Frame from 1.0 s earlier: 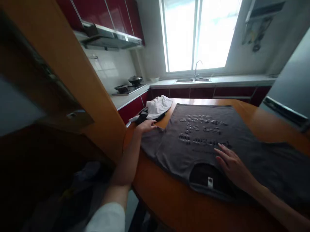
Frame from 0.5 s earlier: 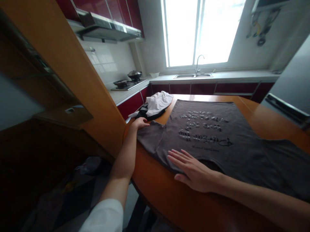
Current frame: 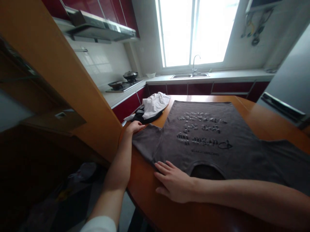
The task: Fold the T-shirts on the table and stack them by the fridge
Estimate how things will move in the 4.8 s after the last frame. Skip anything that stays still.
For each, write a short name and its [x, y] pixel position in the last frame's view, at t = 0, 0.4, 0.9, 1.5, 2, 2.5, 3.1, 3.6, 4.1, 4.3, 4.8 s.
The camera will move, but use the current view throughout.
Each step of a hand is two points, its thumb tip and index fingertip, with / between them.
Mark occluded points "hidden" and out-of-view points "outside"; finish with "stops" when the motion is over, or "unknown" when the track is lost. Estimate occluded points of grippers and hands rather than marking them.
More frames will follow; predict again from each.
right hand: [155, 191]/[154, 177] [170, 143]/[167, 145] [174, 141]/[172, 145] [173, 136]/[170, 130] [178, 142]/[172, 135] [182, 140]/[176, 130] [181, 141]/[177, 135] [181, 143]/[180, 142] [177, 144]/[176, 135] [175, 146]/[175, 138] [176, 142]/[174, 142]

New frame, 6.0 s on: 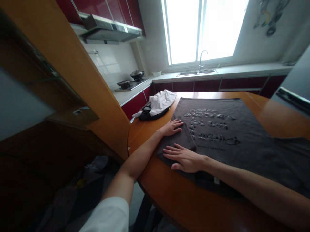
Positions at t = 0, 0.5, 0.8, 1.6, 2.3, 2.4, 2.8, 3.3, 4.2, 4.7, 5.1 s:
dark gray T-shirt with lettering: [210, 132] [208, 132] [207, 133] [206, 132] [209, 130] [210, 130] [209, 129] [209, 129] [210, 128] [210, 128] [208, 126]
left hand: [181, 130]/[184, 124] [181, 129]/[184, 124] [181, 130]/[184, 124] [169, 117]/[174, 114] [179, 124]/[184, 124] [179, 123]/[183, 123] [183, 129]/[185, 123] [184, 128]/[186, 122] [187, 134]/[189, 125] [186, 133]/[189, 124] [186, 132]/[187, 123]
right hand: [171, 166]/[162, 154] [168, 176]/[158, 161] [166, 174]/[156, 160] [167, 162]/[159, 152] [187, 144]/[183, 139] [187, 143]/[183, 139] [188, 143]/[184, 138] [187, 143]/[184, 139] [205, 120]/[199, 118] outside outside

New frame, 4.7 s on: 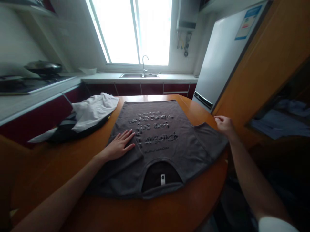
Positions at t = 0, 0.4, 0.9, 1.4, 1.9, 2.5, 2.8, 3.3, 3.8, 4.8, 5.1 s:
left hand: [134, 145]/[136, 134] [133, 144]/[134, 133] [133, 144]/[134, 133] [133, 145]/[135, 134] [156, 151]/[163, 145] [174, 151]/[175, 150] [174, 127]/[176, 127] [174, 126]/[173, 126] [179, 130]/[183, 126] [132, 148]/[135, 138] [136, 158]/[139, 142]
right hand: [215, 119]/[212, 118] [226, 138]/[227, 139] [217, 123]/[217, 117] [185, 123]/[183, 121] [191, 118]/[188, 119] [190, 119]/[186, 122] [192, 119]/[189, 118] [191, 120]/[188, 120] [183, 127]/[181, 122] [182, 141]/[178, 133] [172, 148]/[172, 135]

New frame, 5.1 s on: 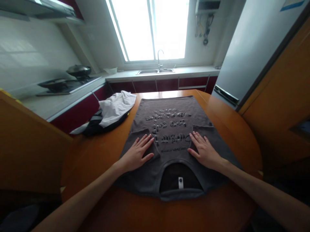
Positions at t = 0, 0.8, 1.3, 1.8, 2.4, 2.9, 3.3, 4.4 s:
left hand: [153, 154]/[155, 139] [140, 141]/[141, 132] [141, 142]/[142, 133] [144, 146]/[145, 134] [143, 146]/[145, 134] [144, 146]/[145, 135] [144, 145]/[145, 133] [145, 142]/[143, 133]
right hand: [189, 148]/[189, 134] [199, 138]/[200, 128] [208, 133]/[211, 125] [203, 137]/[201, 127] [204, 136]/[201, 128] [204, 136]/[201, 129] [204, 135]/[200, 131] [201, 137]/[197, 135]

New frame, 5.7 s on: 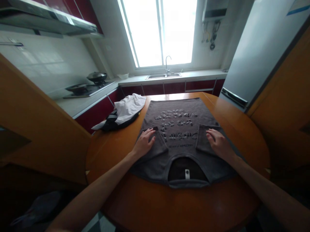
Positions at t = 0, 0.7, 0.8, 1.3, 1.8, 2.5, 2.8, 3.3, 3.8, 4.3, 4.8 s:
dark gray T-shirt with lettering: [178, 130] [178, 130] [178, 130] [178, 130] [178, 130] [178, 130] [178, 130] [178, 131] [178, 131] [179, 140] [180, 129]
left hand: [154, 136]/[156, 131] [155, 137]/[157, 131] [155, 137]/[157, 131] [161, 146]/[162, 135] [161, 145]/[162, 135] [160, 193]/[166, 176] [160, 185]/[167, 178] [135, 171]/[154, 164] [132, 172]/[140, 170] [122, 177]/[129, 177] [142, 128]/[140, 127]
right hand: [208, 135]/[205, 132] [207, 135]/[204, 131] [207, 135]/[204, 131] [207, 135]/[204, 132] [207, 135]/[204, 132] [214, 183]/[203, 168] [219, 177]/[205, 170] [242, 168]/[225, 159] [250, 170]/[239, 167] [272, 176]/[262, 171] [229, 126]/[226, 124]

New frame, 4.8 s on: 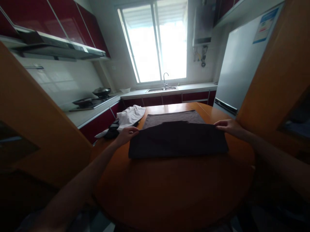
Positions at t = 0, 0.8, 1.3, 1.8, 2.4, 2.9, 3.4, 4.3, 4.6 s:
left hand: [141, 133]/[140, 133] [145, 129]/[144, 131] [146, 128]/[145, 128] [169, 135]/[168, 129] [177, 136]/[175, 130] [177, 136]/[174, 129] [176, 135]/[174, 129] [151, 135]/[149, 130] [145, 132]/[144, 129]
right hand: [215, 128]/[214, 128] [204, 124]/[204, 125] [204, 125]/[204, 126] [179, 130]/[179, 125] [176, 133]/[176, 128] [186, 130]/[188, 125] [194, 128]/[197, 124] [196, 129]/[200, 126] [198, 128]/[203, 126]

